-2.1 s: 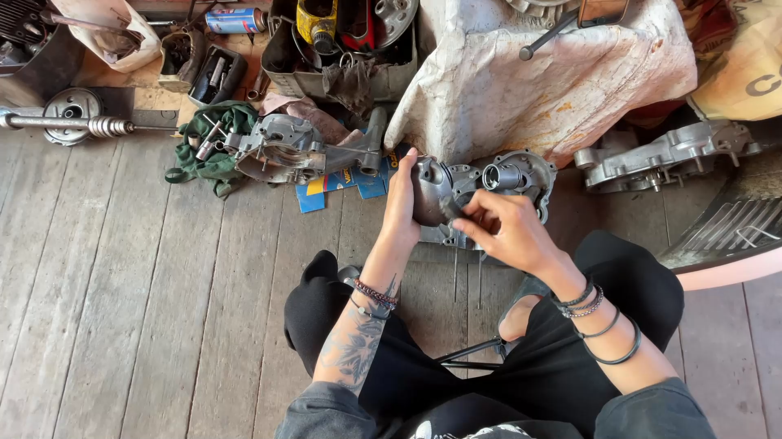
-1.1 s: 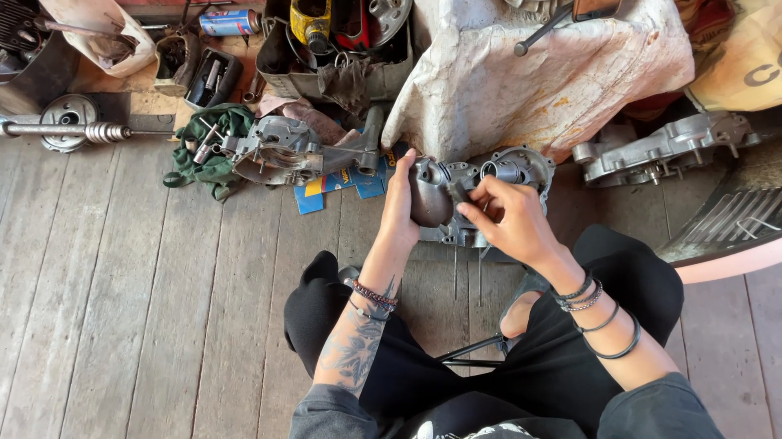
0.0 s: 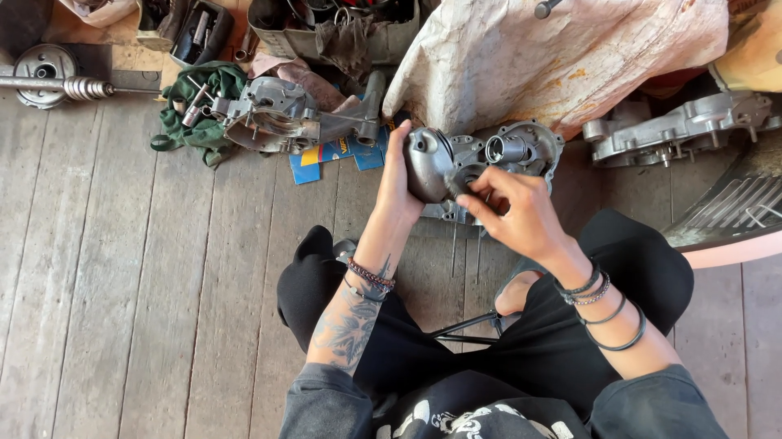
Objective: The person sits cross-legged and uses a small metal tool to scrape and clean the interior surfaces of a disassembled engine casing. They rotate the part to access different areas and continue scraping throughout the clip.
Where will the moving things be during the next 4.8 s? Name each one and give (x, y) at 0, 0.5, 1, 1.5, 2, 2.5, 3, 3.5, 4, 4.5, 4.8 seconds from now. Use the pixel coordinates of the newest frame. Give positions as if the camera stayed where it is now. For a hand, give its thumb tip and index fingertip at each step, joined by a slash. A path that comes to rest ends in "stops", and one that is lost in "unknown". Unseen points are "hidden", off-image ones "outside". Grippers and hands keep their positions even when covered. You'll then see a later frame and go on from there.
domed silver engine cover: (429, 165) (409, 155) (407, 156) (410, 156) (413, 157) (421, 154) (457, 158) (470, 203) (455, 201) (452, 186) (452, 188)
small dark-handled wire brush: (478, 191) (483, 189) (480, 192) (485, 187) (489, 186) (496, 170) (503, 153) (511, 179) (522, 166) (510, 201) (517, 202)
left hand: (414, 120)/(437, 132) (378, 115)/(406, 126) (378, 117)/(405, 126) (377, 121)/(407, 128) (381, 117)/(413, 128) (401, 130)/(422, 128) (448, 143)/(433, 144) (435, 187)/(478, 185) (445, 216)/(463, 154) (439, 175)/(448, 140) (442, 184)/(449, 145)
right hand: (466, 198)/(475, 195) (468, 191)/(477, 188) (465, 194)/(474, 189) (471, 193)/(479, 188) (470, 190)/(476, 182) (476, 175)/(477, 156) (451, 191)/(476, 146) (481, 236)/(473, 182) (530, 152)/(509, 151) (474, 205)/(485, 189) (483, 202)/(496, 192)

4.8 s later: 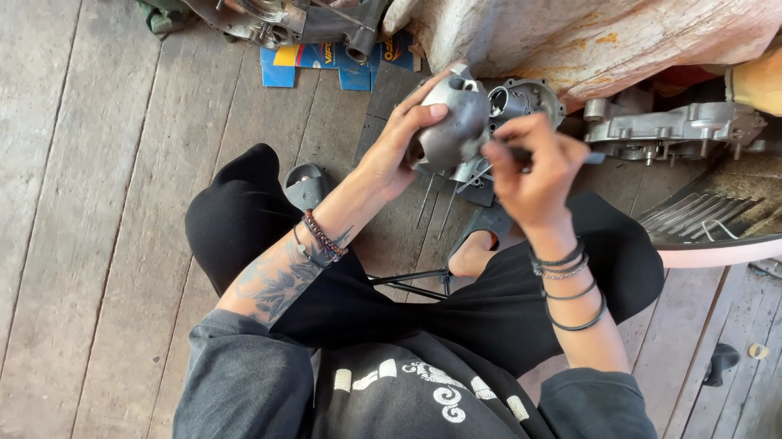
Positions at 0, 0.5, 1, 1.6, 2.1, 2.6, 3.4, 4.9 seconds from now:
domed silver engine cover: (452, 121) (445, 119) (434, 103) (445, 104) (441, 95) (444, 106) (433, 91) (448, 107)
small dark-handled wire brush: (523, 155) (498, 165) (503, 167) (495, 171) (507, 158) (506, 157) (496, 142) (517, 140)
left hand: (444, 110)/(461, 66) (431, 78)/(449, 74) (409, 64)/(434, 40) (422, 68)/(448, 45) (415, 59)/(444, 34) (423, 68)/(451, 49) (412, 63)/(429, 29) (438, 88)/(452, 49)
right hand: (487, 144)/(500, 137) (445, 171)/(469, 149) (454, 162)/(478, 156) (445, 171)/(471, 163) (455, 158)/(490, 149) (461, 160)/(486, 154) (455, 147)/(476, 140) (472, 152)/(489, 136)

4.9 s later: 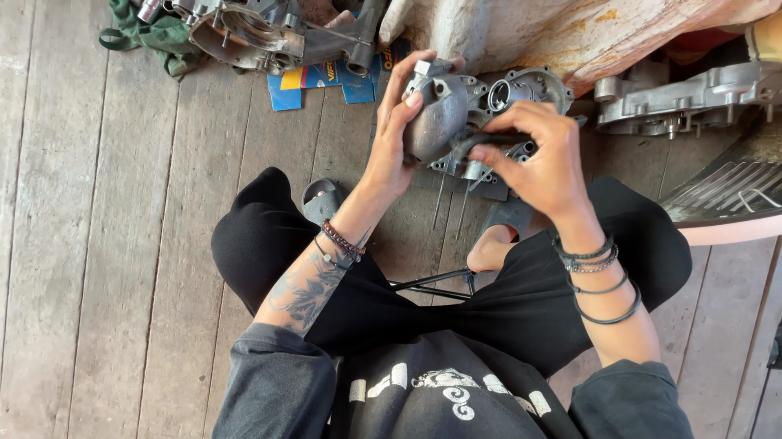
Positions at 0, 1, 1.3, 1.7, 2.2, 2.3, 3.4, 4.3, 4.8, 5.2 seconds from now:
domed silver engine cover: (435, 115) (451, 132) (452, 134) (457, 143) (461, 147) (459, 140) (452, 132) (450, 131) (457, 130) (459, 133)
small dark-handled wire brush: (510, 137) (534, 138) (537, 135) (555, 124) (545, 142) (552, 124) (528, 142) (534, 134) (522, 158) (519, 161)
left hand: (422, 99)/(432, 59) (446, 119)/(467, 81) (449, 122)/(469, 83) (463, 130)/(480, 94) (466, 130)/(485, 97) (460, 122)/(480, 89) (461, 116)/(468, 86) (461, 112)/(470, 83) (439, 103)/(461, 77) (440, 112)/(463, 86)
right hand: (466, 154)/(483, 136) (495, 145)/(504, 126) (498, 147)/(517, 131) (511, 123)/(534, 121) (508, 143)/(523, 136) (509, 122)/(535, 123) (478, 171)/(494, 145) (488, 153)/(513, 134) (464, 173)/(484, 157) (461, 174)/(483, 160)

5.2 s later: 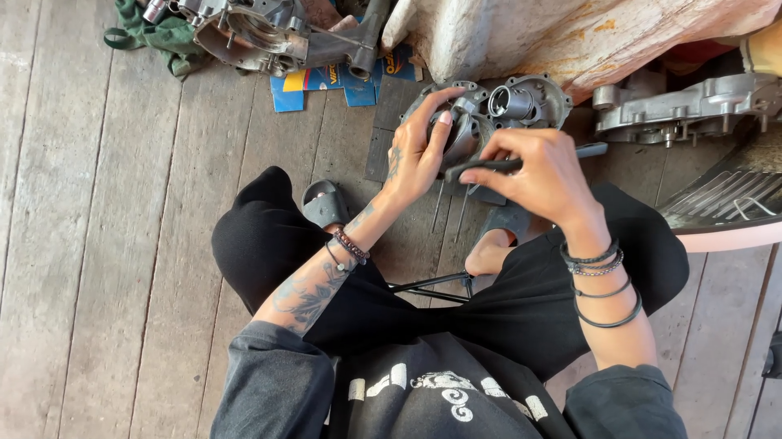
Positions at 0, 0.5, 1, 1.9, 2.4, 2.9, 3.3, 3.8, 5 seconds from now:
domed silver engine cover: (461, 135) (455, 143) (451, 134) (452, 125) (458, 130) (462, 126) (449, 123) (457, 130) (457, 126)
small dark-handled wire brush: (519, 163) (538, 144) (531, 153) (536, 143) (530, 149) (546, 145) (540, 138) (534, 150) (536, 149)
left hand: (442, 114)/(464, 89) (440, 122)/(454, 116) (449, 97)/(467, 109) (444, 111)/(432, 60) (440, 102)/(433, 92) (456, 109)/(471, 72) (455, 119)/(453, 75) (472, 135)/(468, 83) (462, 130)/(462, 82)
right hand: (462, 176)/(483, 163) (482, 140)/(506, 137) (472, 162)/(492, 150) (479, 157)/(501, 144) (475, 167)/(495, 151) (492, 165)/(514, 143) (482, 160)/(515, 140) (480, 175)/(505, 152) (483, 177)/(510, 149)

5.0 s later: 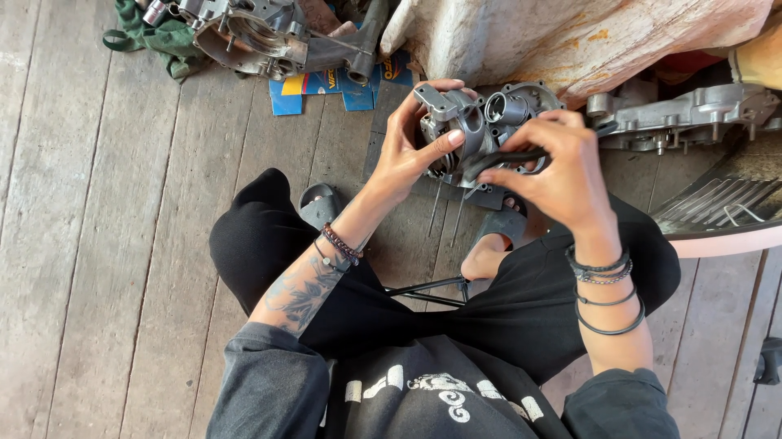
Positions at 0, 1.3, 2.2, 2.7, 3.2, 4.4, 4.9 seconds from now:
domed silver engine cover: (456, 130) (454, 130) (453, 131) (457, 136) (459, 139) (435, 120) (421, 114)
small dark-handled wire brush: (533, 154) (537, 154) (541, 150) (547, 148) (545, 151) (489, 164) (481, 177)
left hand: (462, 134)/(461, 88) (462, 133)/(460, 87) (463, 132)/(461, 87) (473, 143)/(471, 99) (476, 147)/(471, 96) (435, 106)/(431, 71) (406, 89)/(404, 69)
right hand: (481, 181)/(507, 154) (480, 183)/(510, 157) (483, 177)/(515, 152) (489, 171)/(522, 152) (494, 174)/(520, 152) (475, 141)/(484, 162) (463, 144)/(473, 162)

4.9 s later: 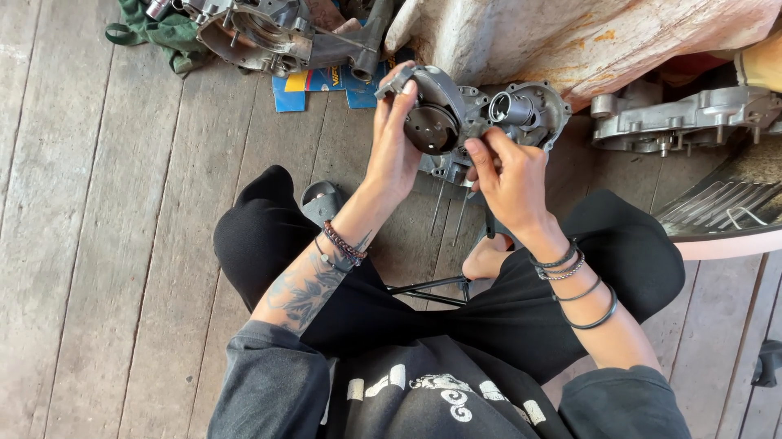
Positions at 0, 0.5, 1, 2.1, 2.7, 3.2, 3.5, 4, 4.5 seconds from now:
domed silver engine cover: (428, 112) (427, 115) (422, 117) (427, 126) (450, 134) (453, 140) (459, 150) (432, 131) (446, 139)
small dark-handled wire brush: (486, 177) (480, 181) (463, 186) (490, 184) (513, 171) (517, 155) (524, 150) (494, 170) (511, 149)
left hand: (413, 87)/(411, 67) (405, 87)/(425, 85) (390, 86)/(414, 104) (424, 105)/(420, 83) (459, 126)/(457, 90) (474, 131)/(467, 92) (485, 139)/(479, 100) (420, 96)/(425, 102) (437, 97)/(454, 99)
right hand: (469, 144)/(479, 162) (468, 145)/(481, 167) (452, 151)/(467, 169) (464, 150)/(488, 166) (486, 146)/(507, 157) (490, 144)/(511, 150) (496, 139)/(515, 145) (461, 164)/(483, 169) (494, 135)/(496, 137)

